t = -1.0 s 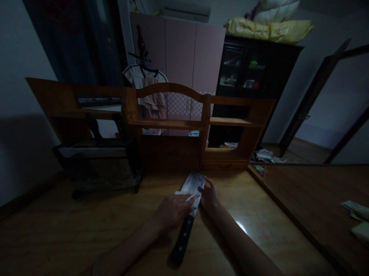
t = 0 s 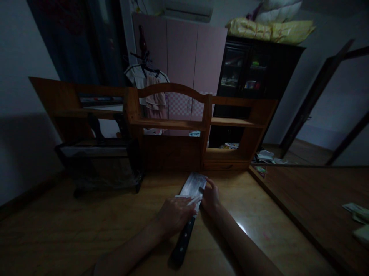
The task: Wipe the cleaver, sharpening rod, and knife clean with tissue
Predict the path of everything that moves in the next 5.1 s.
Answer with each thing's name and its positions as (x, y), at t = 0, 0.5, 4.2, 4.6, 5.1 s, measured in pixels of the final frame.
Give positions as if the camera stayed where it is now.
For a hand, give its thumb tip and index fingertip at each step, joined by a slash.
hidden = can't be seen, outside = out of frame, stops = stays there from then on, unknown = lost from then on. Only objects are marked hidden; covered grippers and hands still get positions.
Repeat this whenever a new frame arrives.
left hand: (194, 211)/(200, 206) (190, 201)/(189, 202) (193, 206)/(196, 206) stops

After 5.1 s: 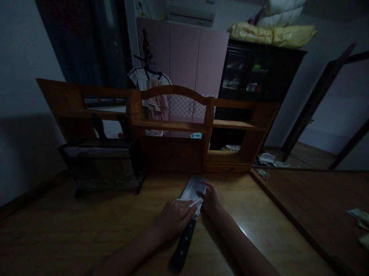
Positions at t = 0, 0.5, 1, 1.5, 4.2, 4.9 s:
white tissue: (190, 202) (190, 202) (190, 202) (186, 200) hidden (186, 193)

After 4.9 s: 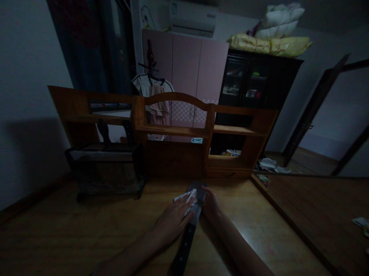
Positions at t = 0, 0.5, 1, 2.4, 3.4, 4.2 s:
steel cleaver with black handle: (193, 215) (193, 214) (193, 213) (183, 223) stops
white tissue: (187, 198) (194, 201) (194, 197) (178, 187) (181, 189) (178, 190)
left hand: (193, 214)/(196, 199) (199, 221)/(204, 202) (199, 215)/(203, 199) (184, 196)/(186, 186) (187, 198)/(189, 186) (186, 198)/(186, 188)
right hand: (202, 188)/(199, 189) (203, 187)/(199, 189) (204, 184)/(197, 186) (191, 189)/(182, 191) (190, 191)/(183, 193) (188, 192)/(180, 196)

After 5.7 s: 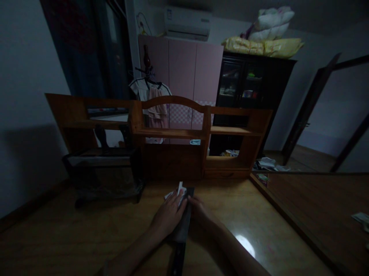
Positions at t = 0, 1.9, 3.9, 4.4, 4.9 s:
steel cleaver with black handle: (183, 227) (188, 215) stops
white tissue: (178, 193) (180, 195) (191, 199) (186, 192) (181, 194)
left hand: (186, 202)/(186, 191) (188, 207)/(190, 196) (191, 209)/(199, 199) (186, 203)/(191, 193) (185, 205)/(192, 197)
right hand: (187, 196)/(184, 196) (199, 184)/(189, 192) (199, 188)/(195, 193) stops

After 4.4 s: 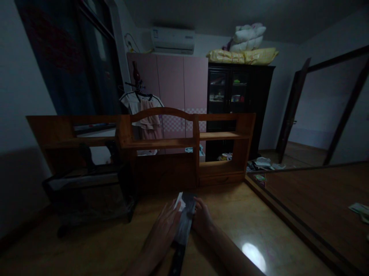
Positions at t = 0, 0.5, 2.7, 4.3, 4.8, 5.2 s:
white tissue: (179, 204) (174, 207) (177, 210) stops
left hand: (179, 216)/(185, 204) (179, 218)/(186, 208) (185, 227)/(187, 210) stops

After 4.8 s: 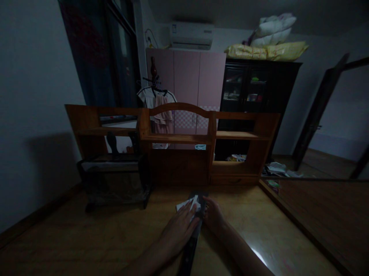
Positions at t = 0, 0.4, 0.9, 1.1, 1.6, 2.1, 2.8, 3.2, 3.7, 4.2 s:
white tissue: (190, 205) (190, 204) (189, 205) (189, 205) (189, 205) (188, 205) (188, 205) (184, 205) (194, 209) (202, 217)
left hand: (197, 222)/(199, 206) (197, 221)/(199, 205) (197, 221)/(199, 205) (197, 222)/(199, 205) (197, 221)/(199, 206) (196, 221)/(199, 206) (196, 222)/(199, 206) (195, 220)/(194, 204) (202, 226)/(207, 211) (204, 231)/(212, 218)

